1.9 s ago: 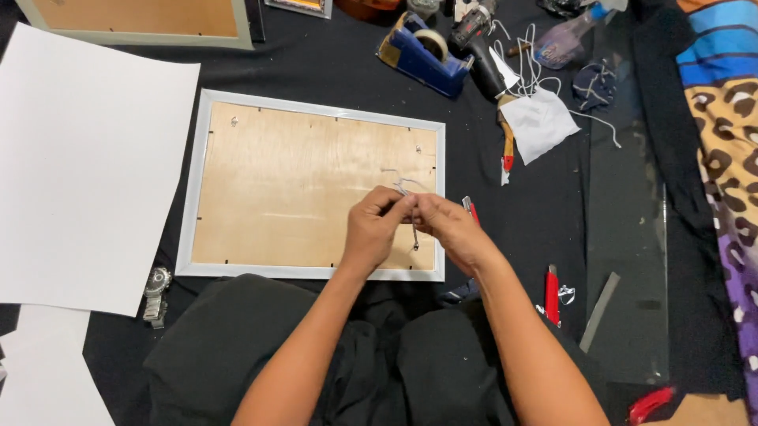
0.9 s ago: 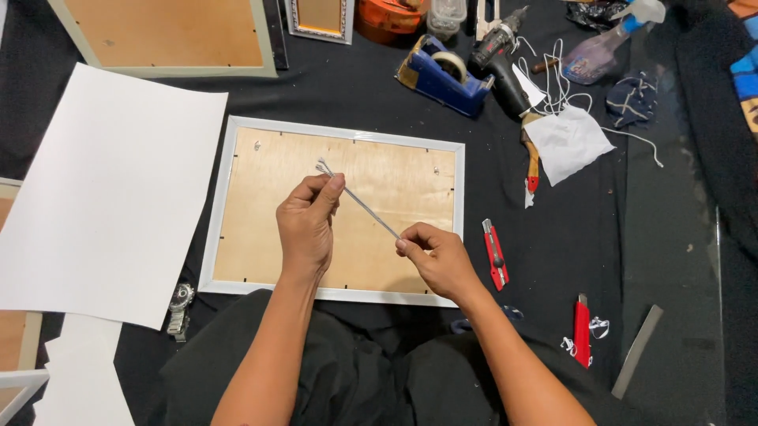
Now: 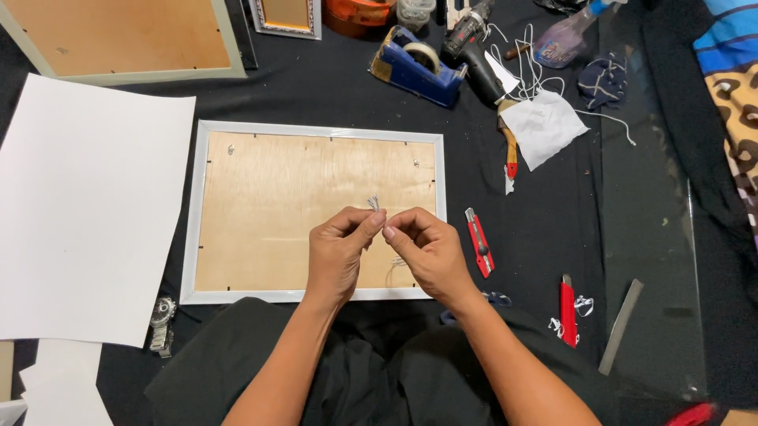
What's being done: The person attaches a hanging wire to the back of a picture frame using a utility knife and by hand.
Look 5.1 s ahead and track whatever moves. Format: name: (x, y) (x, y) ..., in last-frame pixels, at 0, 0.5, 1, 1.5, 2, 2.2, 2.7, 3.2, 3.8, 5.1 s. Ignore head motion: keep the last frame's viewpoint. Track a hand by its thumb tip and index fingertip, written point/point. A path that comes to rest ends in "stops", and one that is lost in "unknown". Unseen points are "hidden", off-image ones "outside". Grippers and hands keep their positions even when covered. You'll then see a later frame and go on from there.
white hanging cord: (386, 231) (389, 243) (391, 247) (397, 246) (389, 240) (391, 244) (390, 251) (395, 253) (432, 214) (428, 199)
left hand: (384, 216)/(382, 218) (394, 219)/(391, 222) (397, 226)/(395, 225) (399, 223)/(398, 221) (389, 217)/(392, 223) (385, 216)/(389, 224) (384, 216)/(385, 225) (395, 221)/(392, 227) (410, 195)/(406, 187) (422, 171)/(411, 164)
right hand: (384, 228)/(384, 228) (397, 222)/(395, 214) (397, 228)/(394, 222) (398, 236)/(397, 216) (391, 226)/(389, 221) (396, 225)/(392, 222) (392, 227)/(389, 223) (395, 227)/(387, 224) (446, 168)/(442, 166) (427, 154)/(424, 155)

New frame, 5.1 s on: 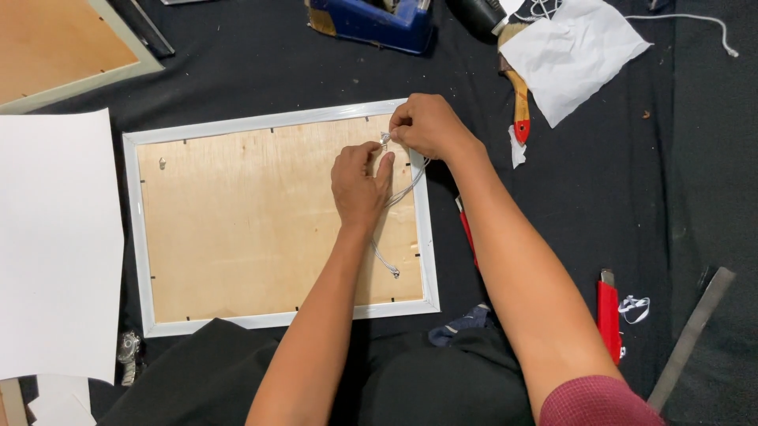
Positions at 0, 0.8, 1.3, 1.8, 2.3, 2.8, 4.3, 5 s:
left hand: (391, 156)/(378, 149) (383, 150)/(372, 145) (373, 154)/(379, 147) (382, 154)/(380, 145) (386, 147)/(379, 150) (387, 158)/(384, 162) (371, 145)/(376, 138) (365, 151)/(374, 135)

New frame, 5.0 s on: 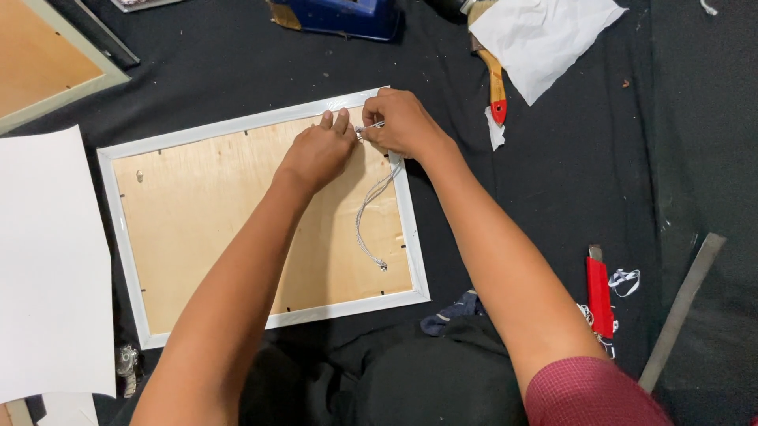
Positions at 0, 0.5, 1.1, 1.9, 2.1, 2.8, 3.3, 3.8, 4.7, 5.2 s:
left hand: (342, 145)/(349, 128) (339, 142)/(348, 127) (359, 141)/(353, 139) (354, 121)/(354, 122) (341, 122)/(337, 109) (350, 124)/(351, 124) (347, 142)/(344, 138) (344, 144)/(348, 153) (363, 146)/(356, 137) (354, 140)/(359, 147)
right hand: (365, 133)/(368, 127) (365, 132)/(370, 129) (369, 120)/(368, 123) (363, 124)/(360, 124) (363, 125)/(361, 123) (360, 130)/(355, 116) (369, 121)/(369, 133) (386, 119)/(377, 128) (372, 142)/(371, 143) (364, 137)/(361, 133)

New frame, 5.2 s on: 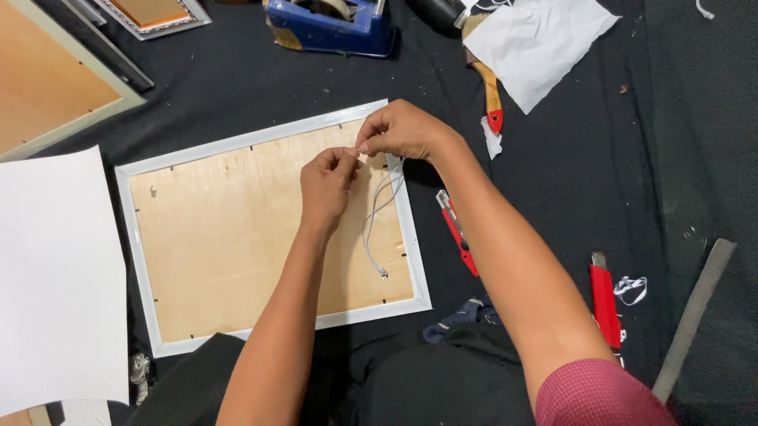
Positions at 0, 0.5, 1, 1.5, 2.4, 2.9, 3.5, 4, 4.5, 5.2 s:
left hand: (352, 153)/(358, 160) (368, 165)/(351, 166) (366, 158)/(353, 162) (362, 154)/(359, 157) (363, 163)/(350, 161) (379, 184)/(373, 185) (364, 166)/(363, 160) (352, 150)/(343, 136) (354, 150)/(354, 144) (351, 156)/(355, 142)
right hand: (362, 150)/(359, 146) (366, 135)/(361, 138) (363, 138)/(358, 141) (365, 144)/(357, 147) (364, 144)/(355, 142) (368, 143)/(364, 144) (374, 149)/(363, 150) (369, 150)/(363, 146) stops

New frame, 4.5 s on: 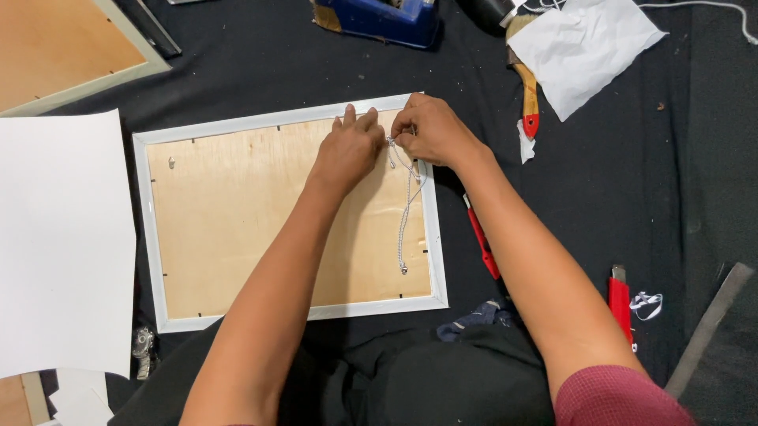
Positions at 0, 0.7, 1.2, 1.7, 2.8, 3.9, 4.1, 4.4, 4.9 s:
white hanging cord: (410, 199) (411, 198) (407, 199) (383, 201) (393, 204) (383, 224) stops
left hand: (380, 140)/(380, 133) (377, 145)/(381, 131) (374, 149)/(366, 119) (386, 154)/(380, 152) (375, 239)/(374, 230) (382, 149)/(369, 115) stops
right hand: (399, 137)/(396, 136) (398, 135)/(395, 136) (400, 138)/(398, 116) (414, 143)/(407, 110) (400, 180)/(410, 173) (393, 164)/(401, 164) stops

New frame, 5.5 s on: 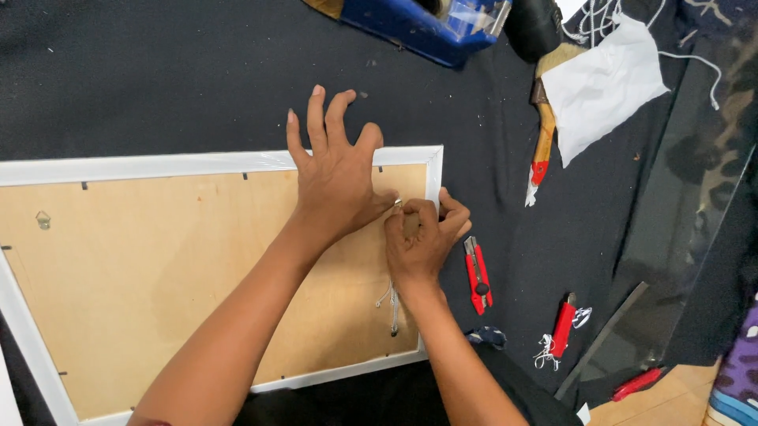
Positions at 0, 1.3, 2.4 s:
red utility knife with black knob: (477, 276) (460, 247) (408, 231)
right hand: (399, 212)/(408, 216) (461, 257)/(454, 243) (411, 243)/(409, 240)

